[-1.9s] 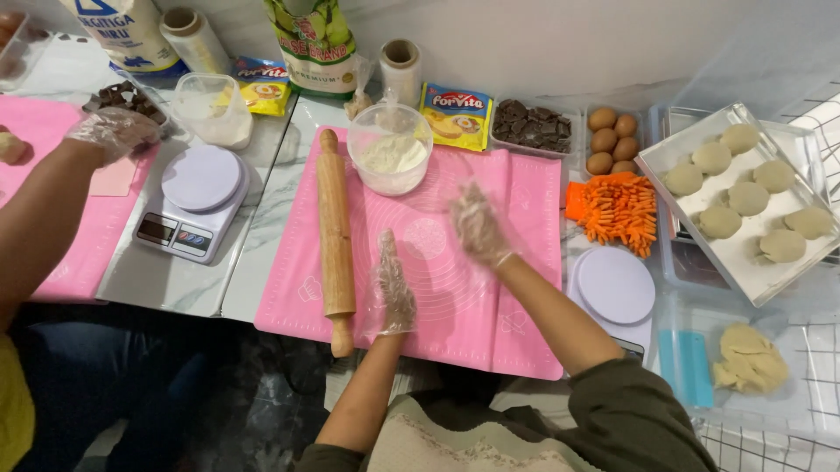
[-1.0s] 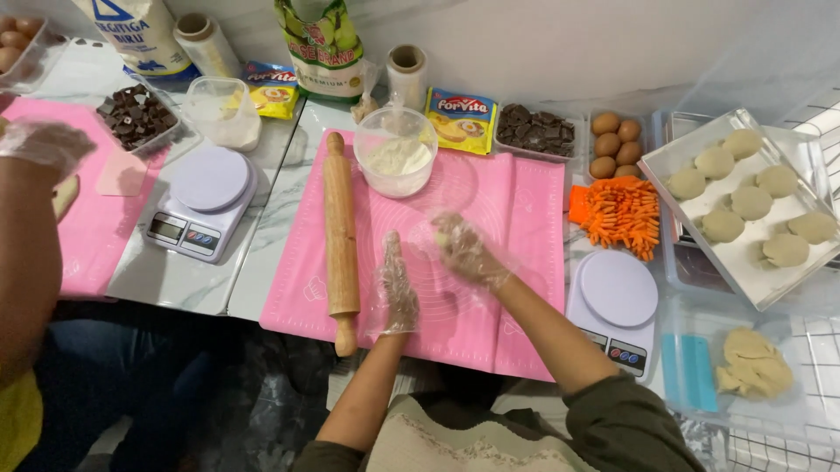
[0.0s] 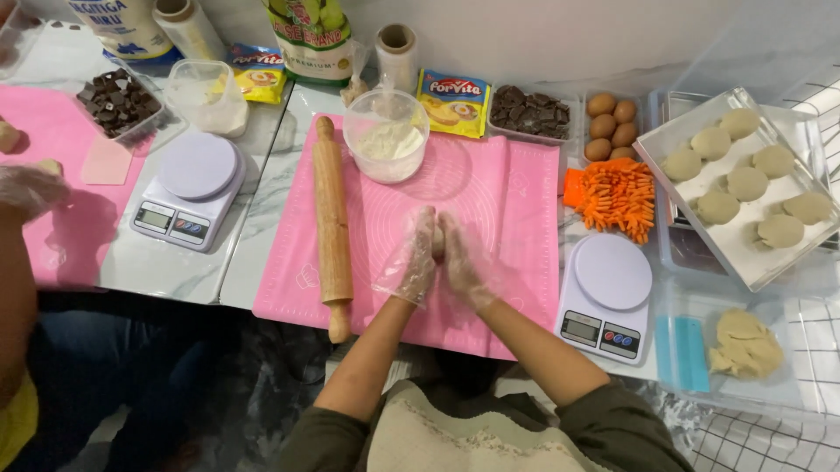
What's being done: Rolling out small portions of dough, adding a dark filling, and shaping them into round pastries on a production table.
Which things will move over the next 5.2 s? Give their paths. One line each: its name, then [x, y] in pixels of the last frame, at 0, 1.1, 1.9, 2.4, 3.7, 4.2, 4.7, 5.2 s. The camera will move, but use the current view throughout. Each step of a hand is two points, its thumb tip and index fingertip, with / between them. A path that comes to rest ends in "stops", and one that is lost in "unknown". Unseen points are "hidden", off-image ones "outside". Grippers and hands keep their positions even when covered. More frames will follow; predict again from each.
left hand: [421, 235]/[422, 210] [417, 247]/[416, 221] [369, 271]/[373, 245] [391, 257]/[396, 230] [392, 262]/[391, 257] [372, 263]/[378, 257] [382, 268]/[375, 239] [419, 235]/[414, 213]
right hand: [473, 230]/[460, 208] [434, 252]/[439, 232] [424, 267]/[421, 237] [432, 248]/[426, 224] [430, 240]/[433, 224] [422, 250]/[400, 229] [412, 257]/[401, 232] [449, 223]/[435, 207]

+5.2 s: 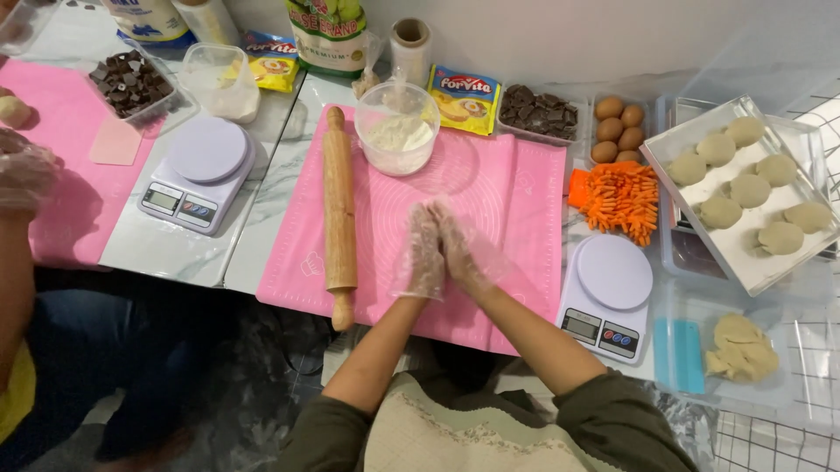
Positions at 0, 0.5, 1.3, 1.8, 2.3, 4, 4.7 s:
left hand: [422, 227]/[418, 204] [394, 221]/[391, 204] [417, 227]/[421, 213] [401, 250]/[394, 228] [401, 251]/[392, 231] [391, 231]/[381, 212] [387, 220]/[383, 205]
right hand: [453, 214]/[439, 199] [493, 223]/[486, 203] [420, 263]/[420, 235] [464, 211]/[454, 216] [418, 246]/[410, 229] [481, 198]/[465, 179] [490, 179]/[463, 165]

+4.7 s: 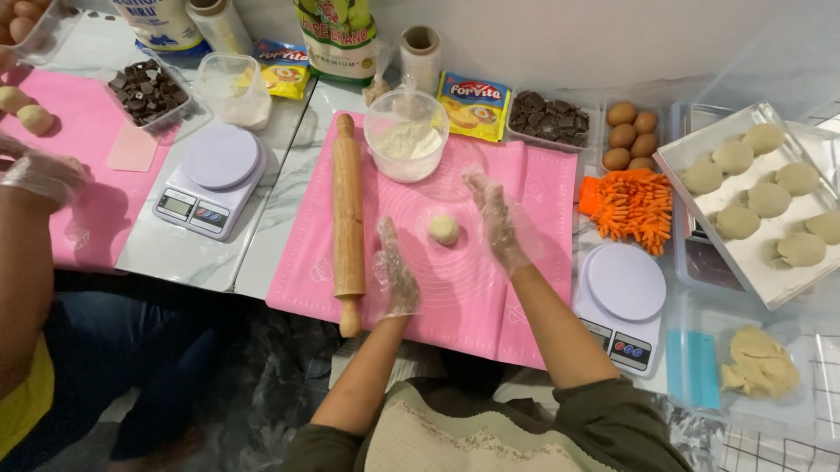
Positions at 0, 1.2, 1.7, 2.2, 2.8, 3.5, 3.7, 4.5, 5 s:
left hand: [396, 227]/[392, 213] [426, 222]/[433, 213] [438, 231]/[437, 210] [392, 228]/[390, 210] [399, 226]/[390, 211] [417, 228]/[422, 204] [390, 212]/[392, 200] [395, 219]/[385, 215] [418, 258]/[411, 234]
right hand: [500, 187]/[472, 173] [484, 195]/[465, 187] [467, 219]/[460, 207] [428, 249]/[428, 216] [463, 205]/[438, 200] [470, 226]/[468, 214] [457, 214]/[461, 205] [418, 258]/[422, 238] [498, 196]/[470, 188]

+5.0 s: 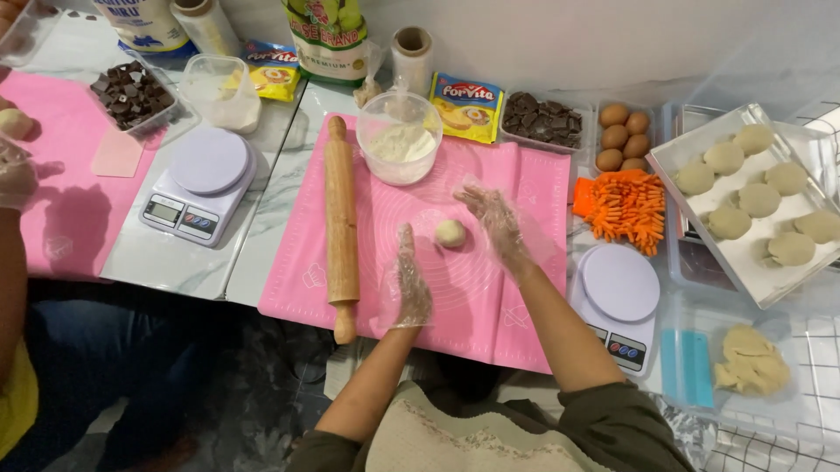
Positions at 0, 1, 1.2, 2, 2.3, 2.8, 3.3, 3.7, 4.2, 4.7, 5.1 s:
left hand: [413, 260]/[405, 237] [397, 246]/[390, 221] [424, 257]/[415, 223] [463, 269]/[434, 237] [463, 277]/[423, 239] [454, 253]/[430, 221] [440, 247]/[426, 238] [420, 242]/[409, 237] [428, 260]/[418, 222] [453, 260]/[418, 225] [455, 263]/[420, 226]
right hand: [493, 198]/[465, 190] [442, 249]/[430, 238] [449, 227]/[439, 210] [459, 244]/[458, 222] [459, 224]/[447, 211] [464, 228]/[459, 207] [454, 240]/[457, 219] [448, 243]/[452, 225] [441, 247]/[445, 216] [480, 224]/[473, 207] [456, 221]/[444, 212]

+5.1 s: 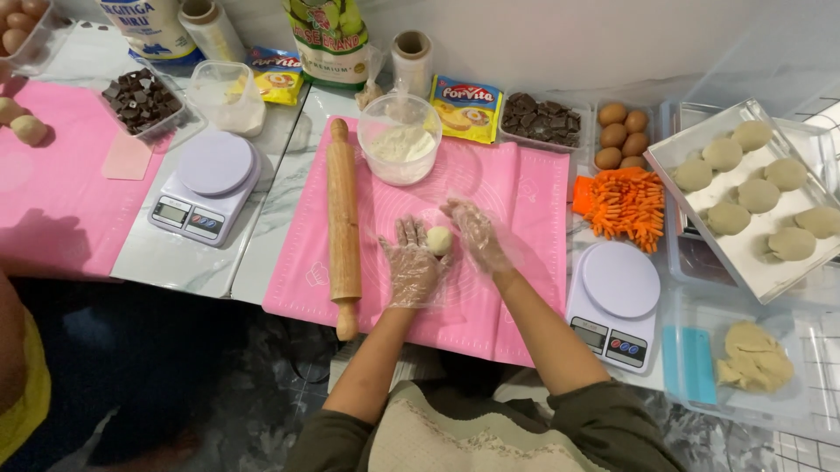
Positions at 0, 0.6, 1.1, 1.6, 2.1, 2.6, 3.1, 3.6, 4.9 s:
right hand: [455, 217]/[443, 209] [458, 233]/[451, 221] [456, 235]/[452, 217] [439, 239]/[439, 224] [524, 188]/[526, 164] [502, 182]/[493, 148] [622, 168]/[628, 152] [455, 243]/[442, 207] [479, 225]/[458, 202]

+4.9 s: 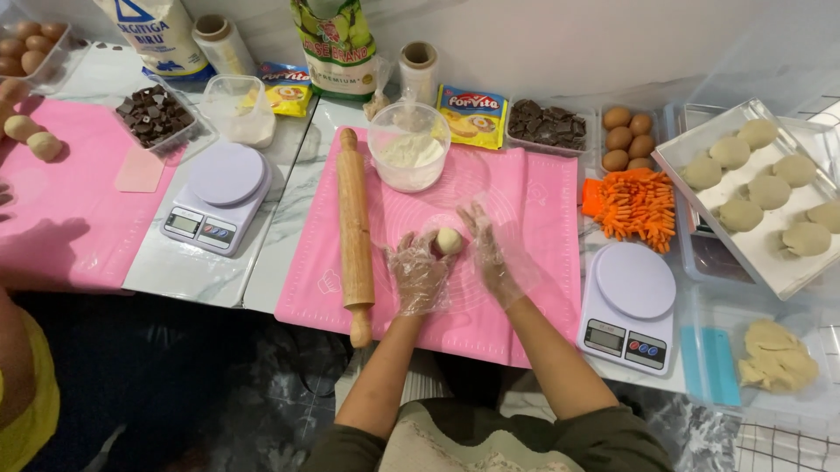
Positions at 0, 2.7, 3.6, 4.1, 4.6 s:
left hand: [456, 259]/[439, 233] [421, 246]/[423, 226] [408, 241]/[391, 240] [410, 242]/[401, 221] [456, 263]/[429, 228]
right hand: [489, 228]/[467, 207] [471, 242]/[455, 227] [466, 236]/[450, 218] [437, 263]/[429, 250] [492, 223]/[477, 204]

